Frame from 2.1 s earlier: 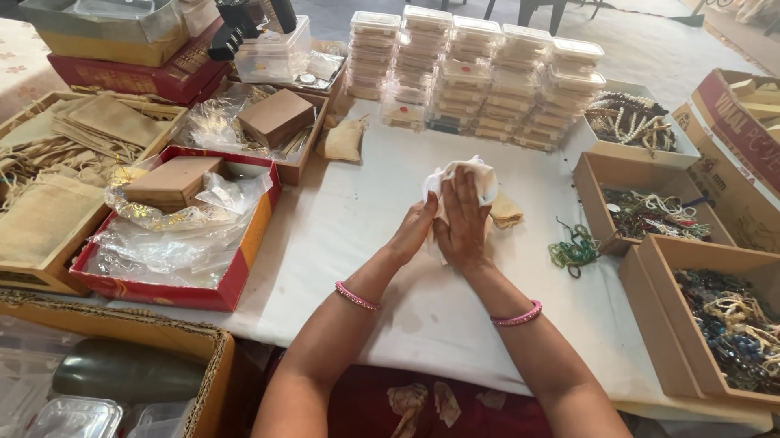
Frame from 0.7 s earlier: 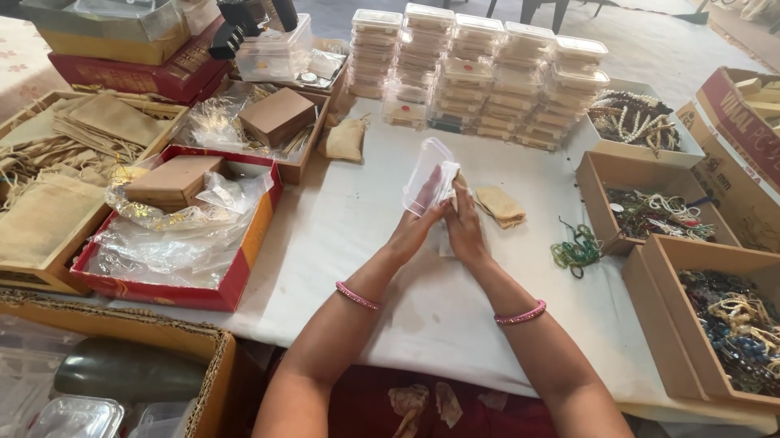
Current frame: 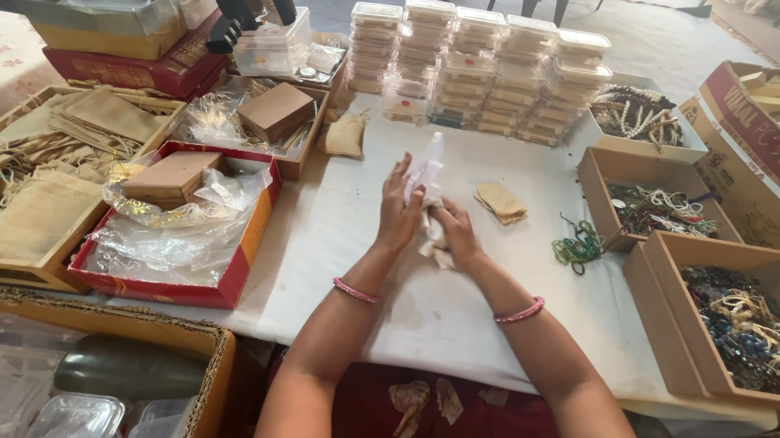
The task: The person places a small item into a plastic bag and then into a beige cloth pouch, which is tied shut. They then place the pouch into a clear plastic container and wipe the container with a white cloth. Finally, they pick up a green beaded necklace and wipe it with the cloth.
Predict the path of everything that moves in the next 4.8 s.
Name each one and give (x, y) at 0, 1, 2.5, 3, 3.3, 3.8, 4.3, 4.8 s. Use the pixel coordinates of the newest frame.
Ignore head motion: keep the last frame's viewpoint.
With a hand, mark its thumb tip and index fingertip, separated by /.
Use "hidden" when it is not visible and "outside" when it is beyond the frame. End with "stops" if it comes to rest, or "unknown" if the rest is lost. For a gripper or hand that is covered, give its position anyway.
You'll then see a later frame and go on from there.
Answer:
white cloth: (433, 234) (430, 197) (454, 182) (445, 177) (452, 178) (456, 180) (418, 210) (420, 229)
clear plastic hinged container: (425, 172) (417, 166) (442, 185) (430, 184) (438, 181) (444, 184) (406, 173) (404, 172)
left hand: (417, 188)/(409, 156) (419, 180)/(428, 162) (441, 198)/(444, 168) (432, 186)/(441, 162) (432, 187)/(443, 165) (443, 194)/(447, 164) (384, 165)/(395, 157) (404, 182)/(413, 168)
right hand: (434, 208)/(422, 203) (434, 217)/(429, 194) (446, 205)/(453, 177) (440, 215)/(437, 185) (443, 207)/(449, 180) (450, 199)/(459, 175) (418, 229)/(415, 219) (415, 221)/(410, 199)

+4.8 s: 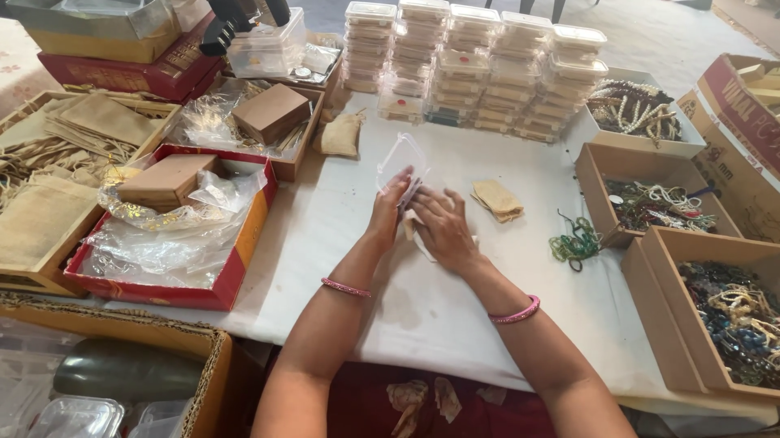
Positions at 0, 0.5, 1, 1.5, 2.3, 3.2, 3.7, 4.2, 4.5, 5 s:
white cloth: (418, 231) (434, 233) (445, 203) (555, 202) stops
clear plastic hinged container: (402, 172) (423, 172) (373, 166) (420, 187) (421, 187) (421, 189) (421, 189) (421, 194) stops
beige cloth pouch: (497, 200) (497, 200) (497, 200) (487, 193) (423, 202) (426, 205) (426, 201) (422, 202) (424, 208) (423, 211)
left hand: (403, 182)/(411, 167) (421, 192)/(423, 168) (370, 177)/(357, 157) (406, 203)/(382, 162) (426, 193)/(417, 180) (412, 213)/(413, 214) (422, 217)/(416, 221) (408, 195)/(380, 156) (405, 199)/(389, 158) (415, 210)/(396, 172)
right hand: (413, 221)/(408, 199) (425, 212)/(423, 193) (451, 215)/(447, 199) (490, 211)/(490, 185) (441, 205)/(434, 198) (438, 216)/(434, 209) (433, 224)/(433, 210) (446, 189)/(457, 167) (455, 185)/(446, 184) (432, 211)/(450, 182)

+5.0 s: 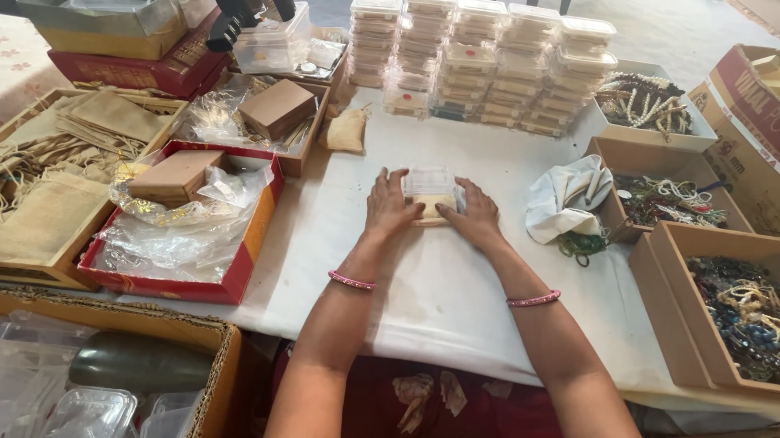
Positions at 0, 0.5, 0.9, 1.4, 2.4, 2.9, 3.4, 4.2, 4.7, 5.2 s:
clear plastic hinged container: (429, 196) (443, 195) (440, 210) (443, 214) (427, 199) (426, 198) (429, 195) (433, 199) stops
left hand: (421, 206)/(402, 168) (427, 186)/(426, 177) (437, 197)/(434, 190) (439, 242)/(434, 215) (421, 223)/(414, 185) (419, 219)/(412, 182) (418, 199)/(410, 175) (421, 192)/(418, 178) (421, 192)/(417, 184) (417, 226)/(416, 194)
right hand: (438, 207)/(457, 178) (471, 177)/(465, 177) (496, 178)/(481, 165) (494, 178)/(465, 181) (441, 202)/(439, 196) (456, 190)/(445, 191) (450, 210)/(447, 194) (444, 211)/(452, 205) (436, 224)/(443, 214) (439, 225)/(444, 192)

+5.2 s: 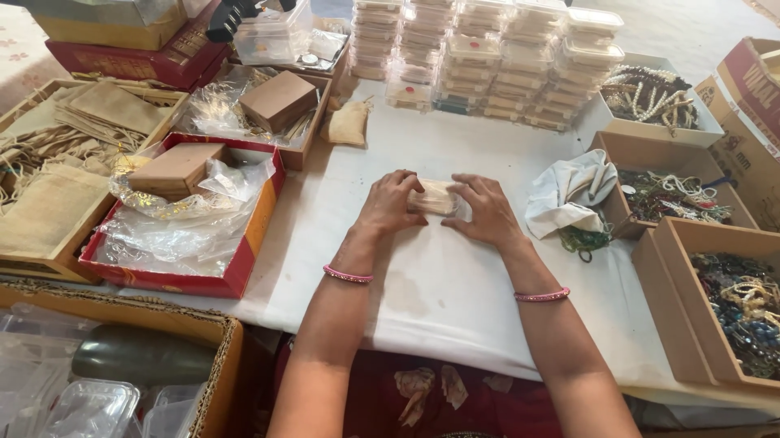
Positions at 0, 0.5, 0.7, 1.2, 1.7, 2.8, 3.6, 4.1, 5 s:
left hand: (423, 223)/(421, 190) (429, 197)/(422, 176) (431, 199)/(424, 177) (433, 195)/(428, 179) (436, 203)/(429, 188) (427, 195)/(426, 178) (427, 209)/(428, 186) (431, 230)/(427, 199) (465, 256)/(458, 251)
right hand: (445, 221)/(450, 188) (450, 205)/(455, 184) (451, 203)/(457, 182) (454, 201)/(452, 180) (453, 203)/(450, 182) (463, 194)/(461, 173) (450, 211)/(454, 185) (443, 223)/(450, 189) (448, 199)/(440, 185)

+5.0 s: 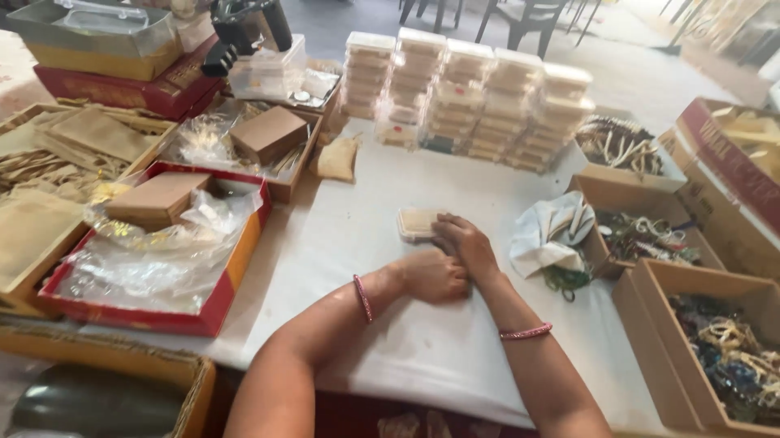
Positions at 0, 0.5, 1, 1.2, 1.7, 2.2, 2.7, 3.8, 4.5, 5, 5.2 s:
white cloth: (551, 235) (551, 235) (551, 235) (551, 235) (551, 235) (551, 235) (554, 216) (527, 203) stops
clear plastic hinged container: (422, 224) (412, 142) (395, 107) (395, 112) (402, 125) stops
beige cloth pouch: (422, 224) (411, 142) (393, 108) (392, 114) (402, 127) stops
light green beaded necklace: (561, 279) (561, 279) (561, 279) (561, 279) (561, 279) (561, 279) (561, 279) (551, 278) (552, 253) (466, 282) (465, 279)
dark green beaded necklace: (576, 280) (576, 280) (576, 280) (576, 280) (576, 280) (576, 280) (576, 280) (532, 256) (547, 265) (566, 238) (551, 238)
left hand: (460, 294)/(453, 290) (466, 297)/(453, 293) (462, 298)/(452, 299) (467, 299)/(460, 300) (478, 305)/(465, 303) (438, 239)/(420, 212) (443, 240)/(422, 222) (500, 281)/(493, 235) (493, 261)/(485, 224) (429, 242)/(432, 234) (431, 244)/(433, 232)
right hand: (442, 238)/(435, 224) (420, 156)/(421, 152) (403, 120)/(401, 119) (406, 124)/(403, 123) (556, 179)/(565, 173) (662, 246)/(685, 231) (572, 219)/(564, 206) (542, 221)/(538, 216) (531, 228)/(533, 213) (549, 257)/(536, 250) (562, 236)/(552, 224)

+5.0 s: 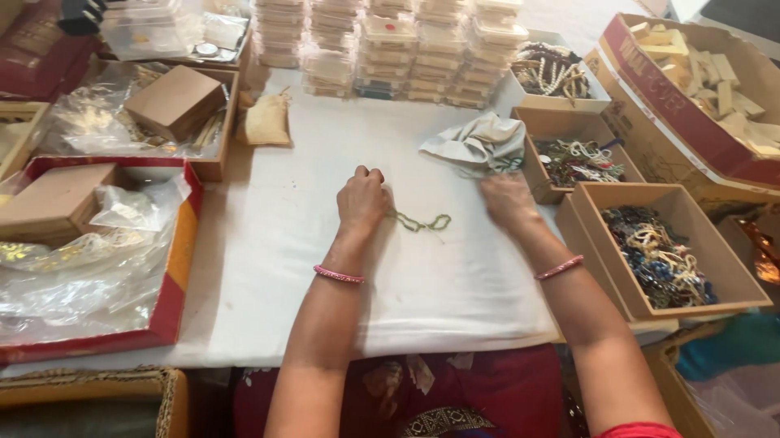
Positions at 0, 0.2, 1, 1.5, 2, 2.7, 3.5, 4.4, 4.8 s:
white cloth: (475, 142) (475, 142) (462, 155) (462, 160) (463, 165) (450, 156) (476, 159) (362, 192) (461, 161)
light green beaded necklace: (418, 223) (417, 220) (420, 212) (432, 204) (416, 211) (392, 193) (402, 188) (429, 183) (394, 185)
dark green beaded necklace: (505, 168) (492, 170) (517, 192) stops
left hand: (378, 189)/(380, 180) (380, 190)/(380, 178) (411, 205)/(412, 196) (478, 165)/(478, 154) (365, 168)/(370, 161) (351, 195)/(347, 192) (349, 193)/(345, 192) (344, 193)/(329, 191) (341, 189)/(330, 190)
right hand: (491, 188)/(478, 183) (501, 167)/(491, 157) (438, 179)/(455, 164) (450, 163)/(456, 160) (451, 180)/(468, 163) (426, 184)/(434, 160) (449, 172)/(461, 156) (389, 204)/(367, 191) (465, 179)/(454, 176)

